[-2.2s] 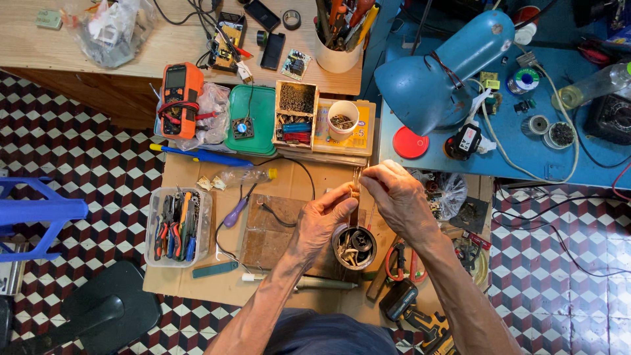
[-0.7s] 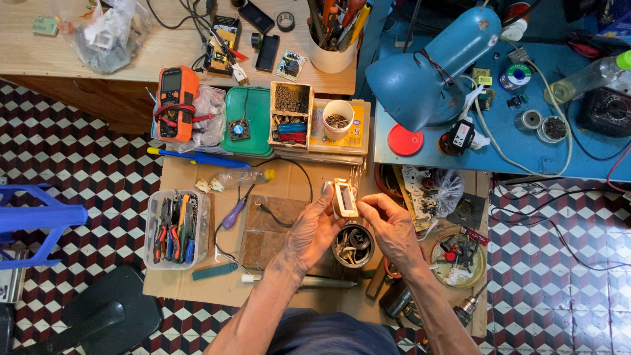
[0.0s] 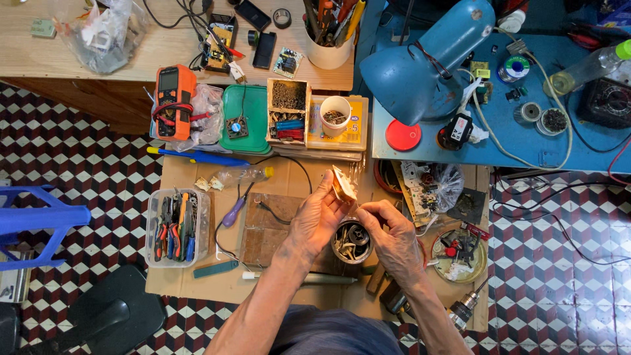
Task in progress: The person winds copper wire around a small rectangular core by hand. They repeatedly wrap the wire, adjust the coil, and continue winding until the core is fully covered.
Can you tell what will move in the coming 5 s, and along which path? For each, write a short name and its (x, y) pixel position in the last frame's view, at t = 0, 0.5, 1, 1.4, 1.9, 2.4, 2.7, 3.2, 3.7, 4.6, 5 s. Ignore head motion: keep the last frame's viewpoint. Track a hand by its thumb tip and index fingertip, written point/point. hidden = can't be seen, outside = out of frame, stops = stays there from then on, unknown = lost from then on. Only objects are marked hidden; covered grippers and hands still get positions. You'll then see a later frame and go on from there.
small rectangular coil core: (344, 184) (347, 184) (354, 195) (353, 196) (352, 203) (340, 193) (344, 184) (347, 181) (346, 180) (352, 195) (355, 197)
thin copper wire: (357, 205) (360, 206) (359, 174) (356, 171) (358, 184) (355, 200) (357, 202) (360, 201) (360, 200) (354, 166) (358, 168)
left hand: (325, 175)/(339, 177) (333, 176)/(341, 178) (351, 197)/(352, 179) (351, 201)/(352, 183) (343, 197)/(356, 188) (320, 183)/(337, 179) (325, 175)/(337, 177) (333, 171)/(338, 173) (332, 172)/(338, 173) (349, 201)/(352, 181) (350, 200)/(354, 181)
right hand: (360, 215)/(359, 212) (365, 214)/(363, 211) (366, 180)/(369, 176) (361, 173)/(365, 170) (362, 186)/(360, 189) (360, 205)/(360, 205) (361, 210)/(358, 209) (365, 207)/(363, 207) (366, 206)/(366, 206) (360, 164)/(362, 164) (364, 169)/(364, 171)

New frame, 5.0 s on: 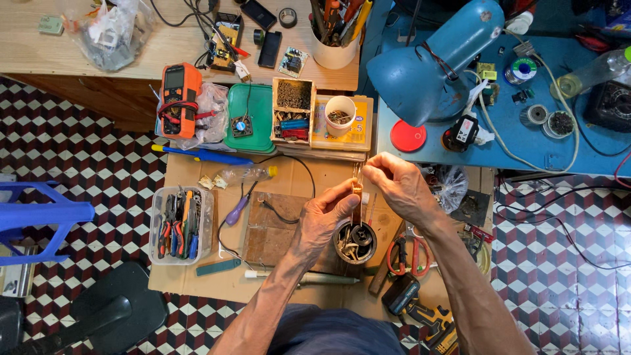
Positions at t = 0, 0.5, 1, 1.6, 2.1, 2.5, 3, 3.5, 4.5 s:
small rectangular coil core: (357, 198) (345, 185) (349, 184) (351, 186) (353, 194) (355, 199) (346, 195) (347, 191) (352, 202)
thin copper wire: (361, 170) (358, 200) (358, 202) (363, 207) (355, 170) (356, 171) (356, 194) (357, 207) (355, 178)
left hand: (352, 201)/(357, 182) (329, 176)/(342, 175) (336, 172)/(345, 175) (347, 182)/(345, 169) (350, 199)/(353, 180) (352, 202)/(356, 184) (330, 188)/(344, 184) (333, 179)/(342, 179) (350, 211)/(350, 188)
right hand: (366, 170)/(367, 172) (363, 206)/(360, 207) (364, 209)/(362, 210) (369, 207)/(365, 213) (360, 172)/(365, 170) (361, 175)/(367, 171) (361, 197)/(360, 199) (363, 212)/(359, 213) (361, 178)/(365, 176)

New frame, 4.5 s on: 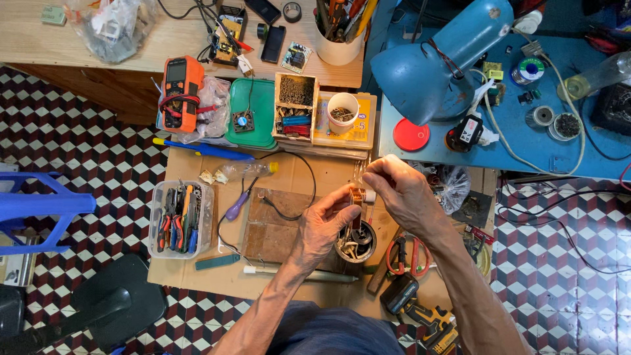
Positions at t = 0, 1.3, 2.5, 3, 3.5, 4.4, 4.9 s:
small rectangular coil core: (357, 200) (358, 201) (352, 197) (346, 186) (346, 184) (351, 191) (369, 180)
thin copper wire: (361, 176) (362, 175) (361, 186) (364, 199) (362, 200) (349, 184) hidden
left hand: (355, 209)/(354, 186) (355, 207)/(354, 187) (338, 191)/(353, 180) (328, 177)/(343, 176) (327, 175)/(340, 175) (347, 191)/(349, 174) (357, 185)/(363, 171)
right hand: (367, 176)/(371, 174) (367, 175)/(372, 171) (365, 189)/(363, 194) (368, 206)/(365, 205) (368, 207)/(366, 206) (353, 196)/(361, 189) (379, 163)/(381, 152)

